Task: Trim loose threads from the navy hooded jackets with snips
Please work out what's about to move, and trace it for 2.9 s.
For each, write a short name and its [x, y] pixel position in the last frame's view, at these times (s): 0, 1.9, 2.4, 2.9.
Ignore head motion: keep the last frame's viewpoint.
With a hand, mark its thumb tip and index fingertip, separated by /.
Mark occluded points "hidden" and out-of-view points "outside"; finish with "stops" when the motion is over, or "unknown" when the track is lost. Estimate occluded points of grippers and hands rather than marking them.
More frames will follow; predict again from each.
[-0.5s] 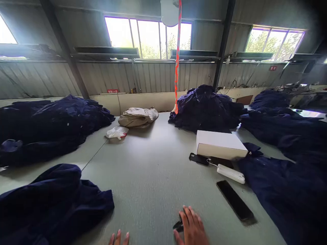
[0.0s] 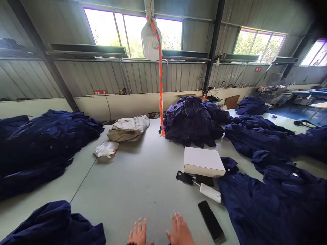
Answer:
navy hooded zip jacket: hidden [169, 135] [155, 167] [149, 205]
right hand: [168, 232]/[170, 217] [161, 153]/[159, 154] unknown

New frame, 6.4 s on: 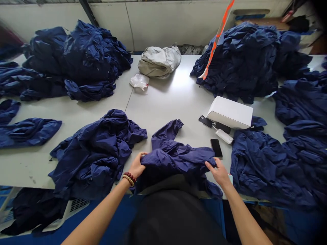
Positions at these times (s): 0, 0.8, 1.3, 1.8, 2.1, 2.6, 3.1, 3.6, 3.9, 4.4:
navy hooded zip jacket: [176, 158] [170, 163] [167, 161] [163, 166] [163, 165] [163, 170] [170, 168] [167, 179] [164, 181] [169, 125]
left hand: [149, 162]/[148, 155] [151, 186]/[146, 170] [147, 170]/[150, 164] [131, 185]/[143, 177] [110, 172]/[117, 165] [104, 177]/[111, 170] [116, 170]/[120, 168] [112, 176]/[118, 171] [108, 167]/[114, 163] [127, 103]/[126, 103]
right hand: [206, 161]/[208, 160] [175, 173]/[175, 160] [181, 171]/[181, 168] [186, 161]/[186, 160] [203, 155]/[201, 150] [204, 181]/[204, 168] [215, 174]/[211, 172] [214, 178]/[206, 171] [209, 170]/[201, 165] [198, 99]/[199, 97]

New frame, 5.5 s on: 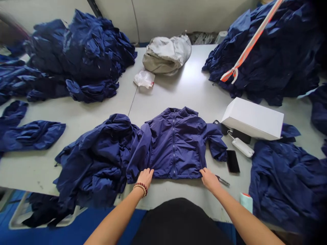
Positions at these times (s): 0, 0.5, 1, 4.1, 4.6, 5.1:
navy hooded zip jacket: [174, 145] [177, 152] [177, 152] [177, 152] [177, 152] [178, 155]
left hand: [153, 178]/[153, 172] [148, 195]/[153, 183] [146, 203]/[149, 187] [157, 187]/[158, 175] [159, 189]/[159, 175] [159, 188]/[159, 175]
right hand: [200, 178]/[201, 173] [218, 192]/[221, 180] [217, 197]/[221, 191] unknown

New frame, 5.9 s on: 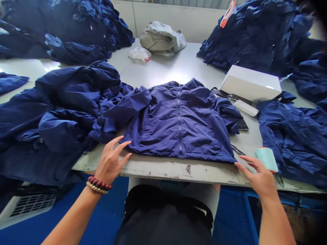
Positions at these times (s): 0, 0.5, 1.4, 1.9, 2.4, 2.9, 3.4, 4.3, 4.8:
navy hooded zip jacket: [179, 122] [179, 122] [179, 122] [177, 122] [177, 124] [177, 128] stops
black thread snips: [238, 150] [241, 154] [242, 165] [234, 146] [232, 154] [232, 160] [233, 160] [234, 160] [234, 163]
left hand: [130, 152]/[131, 142] [131, 152]/[134, 147] [123, 145]/[128, 145] [130, 134]/[131, 136] [138, 148]/[137, 137] [136, 160]/[138, 136] [133, 146]/[134, 138] [132, 144]/[133, 137] [134, 160]/[132, 138]
right hand: [238, 161]/[240, 156] [242, 155]/[243, 155] [236, 163]/[232, 161] [224, 144]/[228, 148] [222, 152]/[223, 146] [223, 165]/[223, 150] [222, 163]/[224, 150] [226, 158]/[225, 151] [223, 165]/[224, 152]

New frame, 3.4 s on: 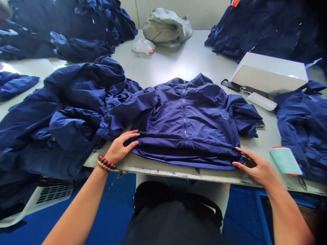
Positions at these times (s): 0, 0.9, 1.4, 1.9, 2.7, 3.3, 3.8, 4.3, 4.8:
black thread snips: [246, 159] [248, 159] [248, 162] [259, 178] [256, 133] [201, 161] [208, 163] [206, 168] [205, 171]
left hand: [140, 144]/[140, 135] [139, 141]/[139, 134] [141, 157]/[139, 136] [128, 160]/[127, 158] [168, 155]/[170, 153] [175, 153]/[176, 144] [181, 156]/[181, 147] [181, 161]/[181, 157] [177, 159]/[179, 155]
right hand: [234, 161]/[235, 148] [238, 156]/[236, 149] [235, 163]/[236, 150] [245, 177]/[245, 168] [248, 130]/[254, 133] [201, 154]/[192, 148] [190, 162]/[196, 153] [196, 163]/[199, 165] [197, 165]/[199, 165]

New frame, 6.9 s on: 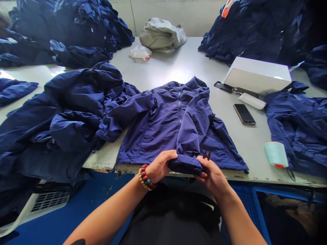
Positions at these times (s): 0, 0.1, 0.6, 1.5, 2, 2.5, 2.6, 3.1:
black thread snips: [206, 157] [205, 155] [205, 159] [208, 159] [210, 168] [220, 154] [235, 149] [292, 173]
left hand: [178, 154]/[176, 159] [178, 154]/[177, 158] [174, 154]/[181, 153] [177, 159]/[182, 154] [178, 165]/[179, 163] [181, 167]/[181, 153] [174, 163]/[174, 151] [143, 165]/[147, 157]
right hand: [199, 158]/[200, 165] [200, 158]/[200, 164] [202, 157]/[200, 160] [202, 160]/[203, 163] [196, 165]/[202, 167] [208, 151]/[212, 154] [223, 145]/[227, 153] [267, 159]/[269, 161]

